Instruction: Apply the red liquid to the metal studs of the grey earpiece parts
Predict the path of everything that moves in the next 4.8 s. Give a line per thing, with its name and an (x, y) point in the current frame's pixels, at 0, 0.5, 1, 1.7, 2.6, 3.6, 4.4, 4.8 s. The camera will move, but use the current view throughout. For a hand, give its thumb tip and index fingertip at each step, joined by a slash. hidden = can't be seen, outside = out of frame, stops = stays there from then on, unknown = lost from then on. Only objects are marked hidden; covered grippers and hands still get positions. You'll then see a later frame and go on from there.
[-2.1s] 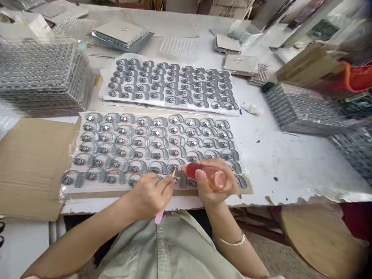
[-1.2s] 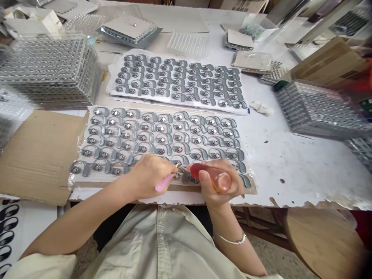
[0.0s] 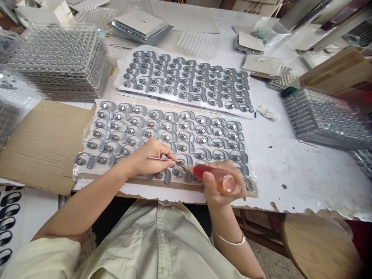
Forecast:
red liquid squeeze bottle: (213, 178) (211, 178) (211, 178) (208, 177) (224, 189) (209, 187) (211, 186) (217, 188)
pink-handled pick tool: (163, 160) (162, 157) (162, 157) (162, 157) (164, 204) (171, 204) stops
left hand: (174, 164)/(176, 164) (174, 163)/(175, 163) (173, 163)/(176, 163) (173, 163)/(176, 163) (172, 192)/(179, 193) (174, 194)/(177, 191) stops
right hand: (201, 170)/(211, 166) (199, 171)/(209, 167) (201, 172)/(210, 167) (197, 171)/(206, 166) (220, 187)/(224, 178) (198, 182)/(206, 175) (199, 180)/(208, 175) (207, 181)/(215, 176)

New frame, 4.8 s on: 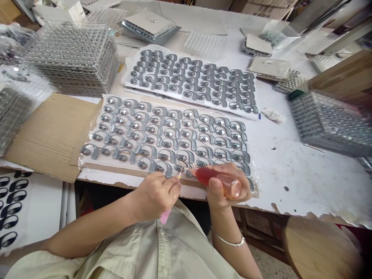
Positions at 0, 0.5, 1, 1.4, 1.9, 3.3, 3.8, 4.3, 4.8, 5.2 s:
red liquid squeeze bottle: (217, 182) (214, 181) (215, 186) (213, 190) (212, 188) (208, 204) (209, 200) stops
pink-handled pick tool: (171, 198) (171, 198) (171, 198) (170, 195) (170, 195) (165, 188) (164, 187) (163, 181) (163, 176) (162, 173)
left hand: (176, 187)/(178, 186) (175, 187)/(179, 185) (176, 189)/(178, 186) (174, 185)/(176, 187) (173, 185)/(176, 186) (175, 181)/(175, 183) (174, 180)/(175, 182) (175, 178)/(175, 181) (173, 175)/(175, 178) (172, 174)/(174, 177)
right hand: (208, 175)/(217, 170) (202, 175)/(213, 170) (201, 180)/(213, 175) (202, 184)/(212, 177) (200, 183)/(210, 176) (195, 201)/(208, 193) (198, 196)/(211, 189) (198, 195)/(210, 187) stops

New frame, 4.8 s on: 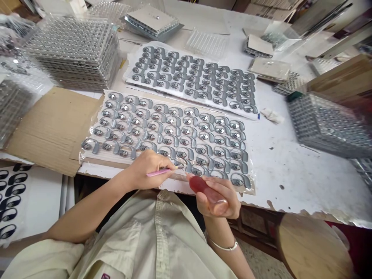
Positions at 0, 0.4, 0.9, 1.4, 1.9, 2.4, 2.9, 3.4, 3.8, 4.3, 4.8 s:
red liquid squeeze bottle: (208, 194) (207, 192) (205, 192) (206, 192) (203, 191) (208, 192) (304, 184) (284, 166) (304, 174) (281, 163) (246, 172)
pink-handled pick tool: (163, 171) (163, 168) (163, 168) (163, 169) (163, 168) (162, 166) (147, 177) (114, 156) (111, 160) (186, 198) (187, 199)
left hand: (173, 170)/(175, 174) (172, 170)/(174, 172) (171, 170)/(175, 172) (172, 169)/(175, 172) (171, 169)/(176, 171) (172, 169)/(175, 170) (164, 169)/(169, 165) (128, 148)/(126, 144) (126, 149)/(123, 143) (193, 186)/(200, 190) (194, 188)/(196, 188)
right hand: (198, 189)/(211, 182) (199, 189)/(209, 180) (193, 190)/(208, 181) (196, 190)/(209, 181) (192, 190)/(206, 180) (198, 190)/(211, 181) (369, 198)/(301, 182) (315, 159)/(282, 160) (352, 169)/(301, 166) (286, 164)/(266, 157) (254, 173)/(239, 163)

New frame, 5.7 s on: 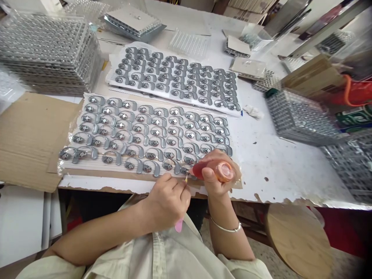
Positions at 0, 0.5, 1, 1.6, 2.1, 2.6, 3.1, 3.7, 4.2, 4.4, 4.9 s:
red liquid squeeze bottle: (213, 170) (214, 171) (216, 170) (218, 176) (224, 183) (220, 184) (222, 188) (222, 193) (221, 201) (219, 200) (219, 199)
pink-handled pick tool: (183, 204) (182, 204) (182, 203) (182, 204) (181, 203) (180, 203) (179, 200) (178, 200) (175, 190) (174, 190) (171, 185)
left hand: (186, 192)/(188, 192) (186, 192)/(187, 195) (185, 191)/(188, 194) (185, 192)/(188, 191) (185, 191)/(188, 192) (183, 191)/(187, 192) (181, 188)/(187, 191) (182, 187)/(184, 192) (182, 182)/(182, 188) stops
right hand: (202, 167)/(203, 162) (202, 167)/(204, 165) (205, 164)/(208, 164) (205, 171)/(208, 167) (214, 180)/(216, 172) (209, 181)/(213, 172) (210, 186)/(214, 175) (210, 190)/(213, 178) (210, 205)/(215, 188) (208, 200)/(212, 184) (207, 198)/(212, 183)

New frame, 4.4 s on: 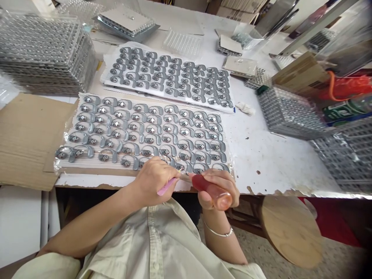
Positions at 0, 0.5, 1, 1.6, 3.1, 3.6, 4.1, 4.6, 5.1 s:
red liquid squeeze bottle: (211, 191) (211, 190) (210, 190) (207, 189) hidden (230, 153) (213, 156) stops
pink-handled pick tool: (170, 184) (167, 179) (165, 172) (164, 169) (166, 166) (178, 178) stops
left hand: (177, 176)/(177, 182) (176, 175)/(178, 180) (174, 172)/(177, 174) (174, 170)/(176, 172) (176, 169)/(178, 172) (186, 171)/(185, 170) (182, 172)/(183, 172) stops

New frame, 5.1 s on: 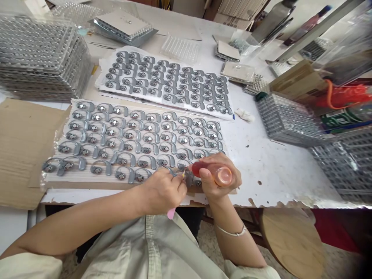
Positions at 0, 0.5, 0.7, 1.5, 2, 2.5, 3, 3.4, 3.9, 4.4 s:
red liquid squeeze bottle: (212, 172) (213, 172) (215, 172) (220, 175) (217, 174) (217, 178) (217, 180) (217, 179) (214, 179) (218, 180)
pink-handled pick tool: (177, 195) (177, 194) (177, 194) (175, 194) (174, 193) (171, 190) (169, 183) (169, 180) (168, 176) (168, 173)
left hand: (180, 187)/(180, 186) (180, 185)/(180, 186) (180, 185)/(180, 186) (179, 185)/(179, 186) (180, 184)/(179, 185) (176, 180)/(179, 183) (176, 178)/(182, 179) (177, 176)/(182, 179) stops
right hand: (199, 168)/(206, 163) (200, 167)/(206, 163) (201, 165)/(207, 163) (211, 168)/(213, 165) (205, 169)/(211, 165) (203, 172)/(212, 168) (203, 174)/(211, 170) (202, 174)/(210, 169) (201, 174)/(208, 170) (207, 176)/(210, 171)

